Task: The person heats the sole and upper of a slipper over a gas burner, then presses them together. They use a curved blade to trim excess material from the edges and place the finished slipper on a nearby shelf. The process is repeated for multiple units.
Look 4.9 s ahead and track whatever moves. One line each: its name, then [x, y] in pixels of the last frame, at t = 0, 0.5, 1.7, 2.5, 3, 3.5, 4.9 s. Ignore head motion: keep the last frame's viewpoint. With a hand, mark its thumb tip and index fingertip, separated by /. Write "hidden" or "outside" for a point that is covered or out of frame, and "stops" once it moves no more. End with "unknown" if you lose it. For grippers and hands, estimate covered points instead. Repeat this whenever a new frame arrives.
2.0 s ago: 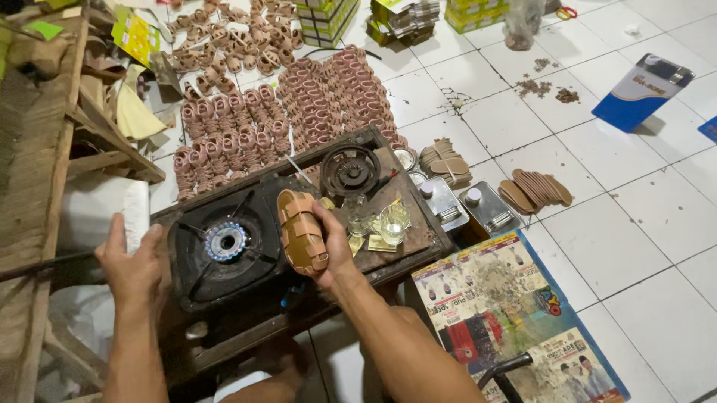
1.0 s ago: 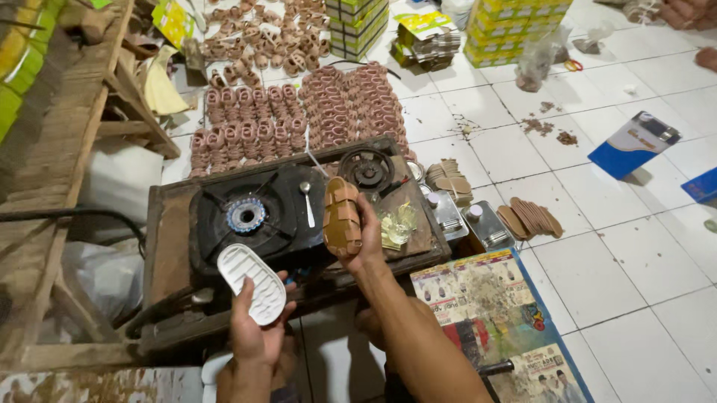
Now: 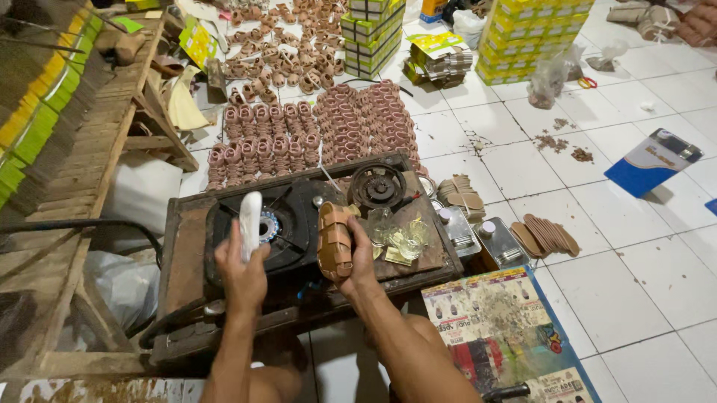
white rubber sole: [250, 224] [205, 213] [236, 216] [235, 231] [190, 263] [185, 270] outside
tan sandal upper on a shoe last: [335, 241] [328, 240] [339, 236] [334, 239] [208, 194] [225, 193] outside
left hand: [271, 232]/[230, 197] [206, 201]/[191, 182] [253, 210]/[177, 185] [250, 232]/[197, 202] [165, 246]/[172, 233] [148, 256]/[157, 245] [301, 391]/[328, 342]
right hand: [351, 212]/[332, 212] [343, 212]/[323, 212] [356, 214]/[338, 214] [342, 214]/[326, 218] [194, 197]/[205, 175] [205, 193]/[216, 179] outside/[418, 359]

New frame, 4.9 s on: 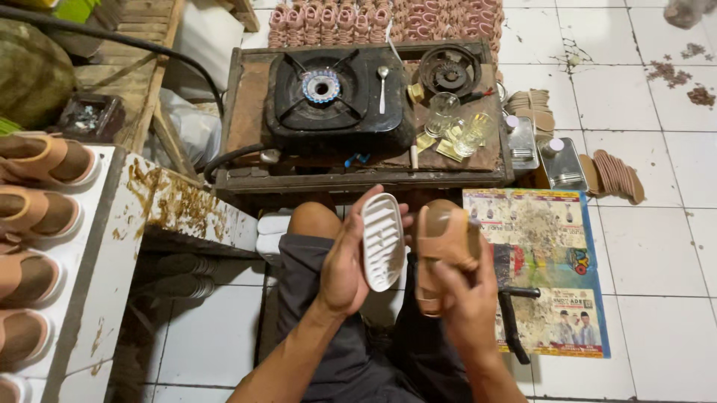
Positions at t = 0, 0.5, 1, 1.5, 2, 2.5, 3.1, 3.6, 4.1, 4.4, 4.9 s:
white rubber sole: [382, 242] [374, 233] [372, 241] [372, 250] [372, 264] [371, 267] [367, 273] [366, 277] [368, 279] [371, 289] [380, 297]
tan sandal upper on a shoe last: [445, 253] [401, 260] [398, 260] [398, 284] [394, 301] [393, 303] [386, 309] [386, 312] [395, 307] [397, 314] [413, 300]
left hand: [351, 213]/[380, 185] [358, 239]/[378, 208] [360, 238]/[379, 213] [355, 262]/[379, 231] [351, 281]/[376, 250] [351, 284]/[375, 252] [343, 295]/[371, 262] [344, 299]/[369, 269] [351, 292]/[375, 263] [356, 304]/[379, 270] [385, 350]/[385, 272]
right hand: [441, 266]/[459, 222] [381, 290]/[426, 237] [383, 284]/[419, 233] [373, 310]/[420, 260] [369, 329]/[413, 280] [370, 330]/[414, 281] [361, 335]/[406, 286] [362, 339]/[404, 288] [377, 334]/[413, 282] [380, 345]/[413, 293] [406, 324]/[421, 273]

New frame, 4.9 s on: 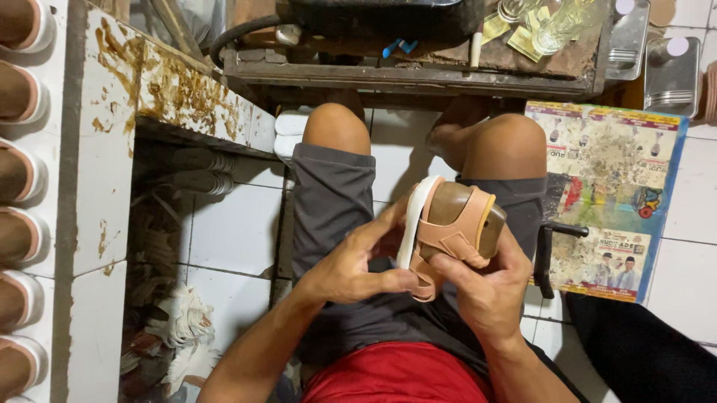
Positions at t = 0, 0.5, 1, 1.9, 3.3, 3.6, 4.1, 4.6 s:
white rubber sole: [413, 224] [410, 221] [449, 229] [432, 275] [438, 251] [437, 215] [438, 200] [441, 145]
tan sandal upper on a shoe last: [454, 233] [454, 232] [439, 286] [439, 323] [429, 297] [408, 235] [405, 218] [404, 133]
left hand: [414, 285]/[422, 196] [403, 279]/[416, 190] [414, 251]/[445, 226] [400, 282]/[433, 274] [415, 284]/[425, 252] [408, 220]/[405, 181] [410, 210]/[408, 176] [444, 178]/[433, 98]
right hand: [440, 257]/[467, 201] [434, 256]/[462, 204] [445, 285]/[434, 278] [452, 321]/[470, 272] [455, 308]/[461, 255] [459, 278]/[478, 225] [453, 262]/[459, 203] [422, 235]/[460, 186]

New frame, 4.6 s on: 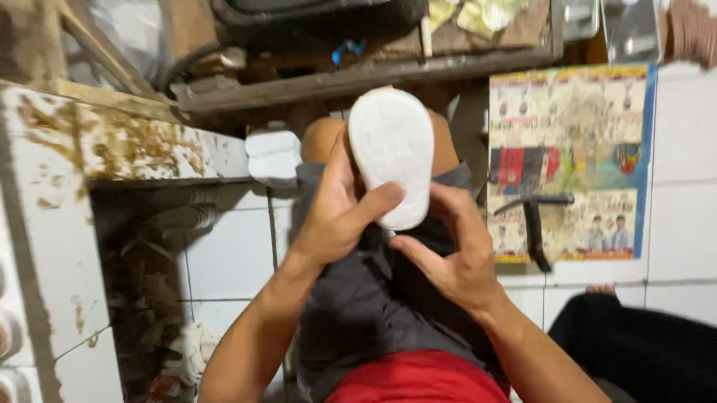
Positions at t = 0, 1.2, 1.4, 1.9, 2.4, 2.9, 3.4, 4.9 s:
white rubber sole: [391, 157] [436, 194] [414, 217] [423, 235] [431, 232] [423, 244] [421, 211] [424, 208]
tan sandal upper on a shoe last: [352, 151] [409, 208] [386, 234] [398, 263] [402, 250] [461, 257] [393, 223] [398, 214]
dark cobbler's hammer with curved blade end: [532, 217] [532, 217] [532, 217] [532, 217] [532, 217] [532, 217] [536, 218] [514, 241]
left hand: [399, 191]/[376, 108] [356, 188]/[385, 161] [368, 227]/[384, 167] [403, 278]/[404, 210] [430, 273]/[413, 204] [416, 228]/[434, 215] [364, 201]/[382, 163] [383, 192]/[399, 165]
right hand: [395, 244]/[423, 190] [415, 265]/[421, 206] [425, 277]/[427, 201] [438, 257]/[431, 214] [420, 304]/[443, 236] [504, 290]/[476, 196] [506, 199]/[536, 164] [469, 243]/[448, 230]

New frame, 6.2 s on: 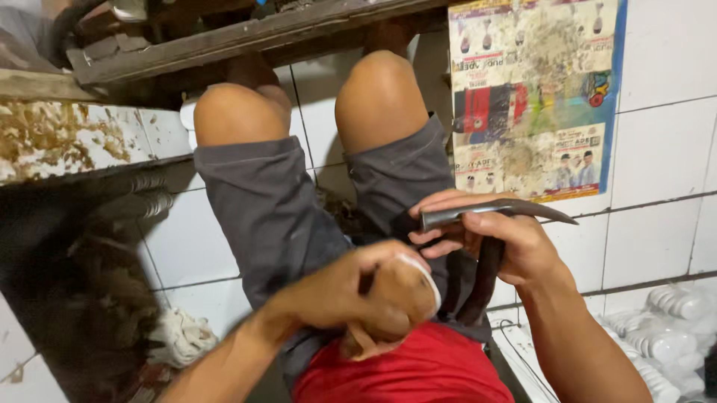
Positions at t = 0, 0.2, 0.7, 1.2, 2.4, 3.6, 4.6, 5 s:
white rubber sole: [426, 276] [386, 206] [389, 183] [384, 171] [379, 182] [377, 167] [370, 138] [366, 138]
tan sandal upper on a shoe last: [394, 300] [371, 228] [380, 206] [361, 208] [351, 197] [347, 187] [351, 184] [356, 178]
dark cobbler's hammer with curved blade end: [495, 222] [498, 189] [484, 128] [461, 134] [455, 210] [439, 183] [437, 133] [445, 121]
left hand: [402, 321]/[422, 270] [401, 265]/[397, 216] [400, 230]/[382, 189] [377, 201]/[369, 169] [344, 159]/[360, 152] [354, 164]/[354, 147] [370, 174]/[359, 146] [380, 182]/[364, 157]
right hand: [479, 213]/[433, 205] [482, 185]/[441, 173] [445, 190]/[416, 179] [434, 180]/[408, 162] [445, 225]/[417, 213] [418, 213]/[404, 197] [425, 164]/[406, 148] [429, 165]/[409, 144]

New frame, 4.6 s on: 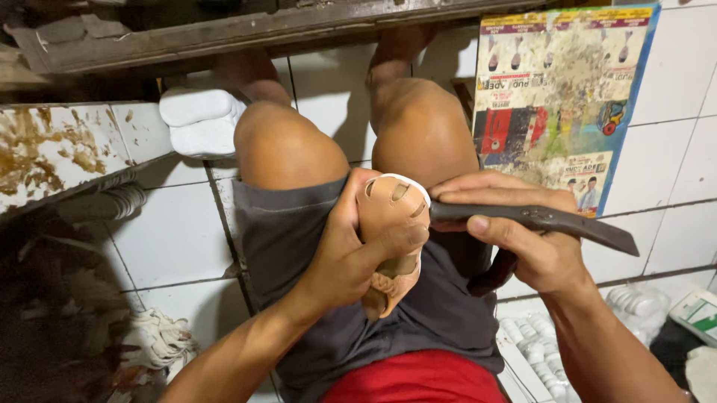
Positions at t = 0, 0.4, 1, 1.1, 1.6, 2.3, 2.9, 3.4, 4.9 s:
white rubber sole: [417, 188] [413, 188] [423, 213] [428, 218] [427, 224] [407, 171] [410, 163] [391, 172] [415, 214]
tan sandal upper on a shoe last: [392, 237] [399, 233] [417, 239] [423, 244] [426, 248] [363, 193] [369, 187] [360, 200] [382, 230]
dark cobbler's hammer with curved blade end: [527, 224] [539, 217] [561, 194] [559, 180] [530, 169] [509, 265] [511, 283] [521, 264] [518, 240]
left hand: [418, 232]/[400, 192] [430, 242]/[407, 206] [443, 260]/[426, 224] [442, 263]/[423, 218] [444, 270]/[419, 231] [367, 181]/[328, 145] [381, 175]/[331, 132] [399, 210]/[295, 156] [377, 225]/[384, 161]
right hand: [476, 223]/[452, 199] [481, 225]/[458, 197] [495, 230]/[465, 208] [495, 226]/[463, 205] [485, 233]/[468, 226] [504, 250]/[460, 208] [479, 267]/[456, 226] [478, 258]/[450, 230] [466, 241]/[444, 222]

